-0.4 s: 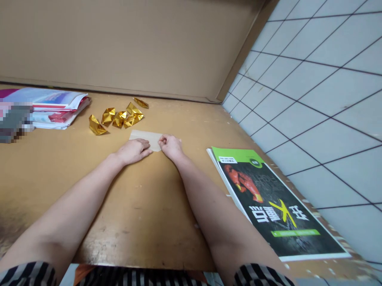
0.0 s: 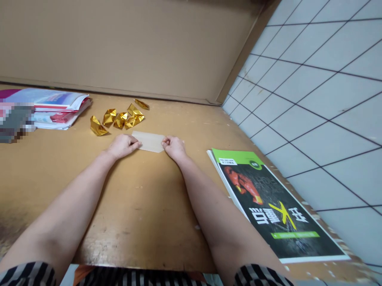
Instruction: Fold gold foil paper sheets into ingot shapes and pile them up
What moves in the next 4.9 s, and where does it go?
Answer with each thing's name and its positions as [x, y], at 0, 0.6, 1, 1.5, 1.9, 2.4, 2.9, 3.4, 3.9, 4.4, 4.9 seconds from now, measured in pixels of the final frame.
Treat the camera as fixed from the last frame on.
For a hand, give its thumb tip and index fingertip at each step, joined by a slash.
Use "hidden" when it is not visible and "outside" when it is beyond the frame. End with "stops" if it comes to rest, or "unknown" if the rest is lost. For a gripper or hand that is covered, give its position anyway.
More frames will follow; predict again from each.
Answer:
left hand: [140, 143]/[137, 148] [145, 149]/[148, 149] [144, 149]/[149, 148] [155, 155]/[155, 147] [155, 155]/[154, 147] [141, 144]/[139, 148] [141, 143]/[139, 146] [141, 143]/[141, 136] [140, 146]/[141, 130] [139, 145]/[141, 143] [151, 152]/[151, 146]
right hand: [164, 144]/[160, 145] [161, 143]/[156, 144] [152, 150]/[146, 148] [164, 150]/[159, 151] [165, 149]/[159, 152] [170, 150]/[163, 153] [164, 141]/[164, 138] [164, 142]/[158, 132] [164, 145]/[158, 139] [160, 146]/[157, 147] [159, 145]/[156, 146]

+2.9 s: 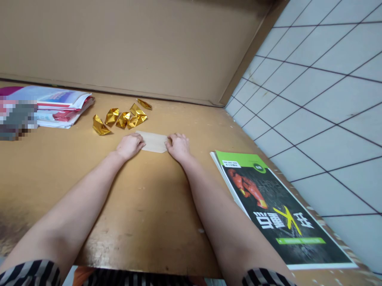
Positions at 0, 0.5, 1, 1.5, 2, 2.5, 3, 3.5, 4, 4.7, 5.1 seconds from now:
gold foil paper sheet: [155, 143] [153, 144] [154, 145] [153, 148] [156, 149] [154, 149] [155, 148] [148, 145] [151, 153] [157, 141] [154, 142]
left hand: [143, 143]/[141, 146] [143, 144]/[143, 136] [143, 146]/[143, 130] [142, 146]/[143, 144] [154, 153]/[153, 147] [153, 158]/[146, 143] [153, 153]/[147, 152] [142, 145]/[145, 143] [146, 151]/[154, 147] [150, 150]/[151, 152] [150, 150]/[150, 148]
right hand: [167, 142]/[166, 139] [166, 143]/[161, 133] [167, 146]/[161, 139] [162, 147]/[159, 147] [162, 146]/[158, 147] [161, 147]/[158, 147] [161, 146]/[157, 147] [150, 153]/[150, 155] [156, 146]/[147, 142] [162, 146]/[163, 144] [155, 151]/[159, 150]

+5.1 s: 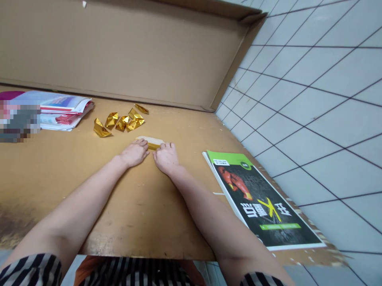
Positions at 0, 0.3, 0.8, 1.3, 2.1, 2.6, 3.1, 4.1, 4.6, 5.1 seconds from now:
left hand: [148, 151]/[148, 150] [154, 155]/[154, 146] [153, 155]/[146, 141] [149, 150]/[143, 139] [149, 151]/[150, 140] [152, 153]/[148, 140] [149, 152]/[147, 142] [138, 145]/[140, 141] [139, 143]/[140, 144] [144, 146]/[143, 148]
right hand: [153, 151]/[157, 151] [151, 148]/[151, 147] [147, 146]/[149, 140] [151, 142]/[152, 136] [142, 145]/[143, 137] [152, 145]/[153, 137] [154, 145]/[154, 137] [152, 145]/[151, 138] [153, 145]/[151, 139] [149, 147]/[145, 145]

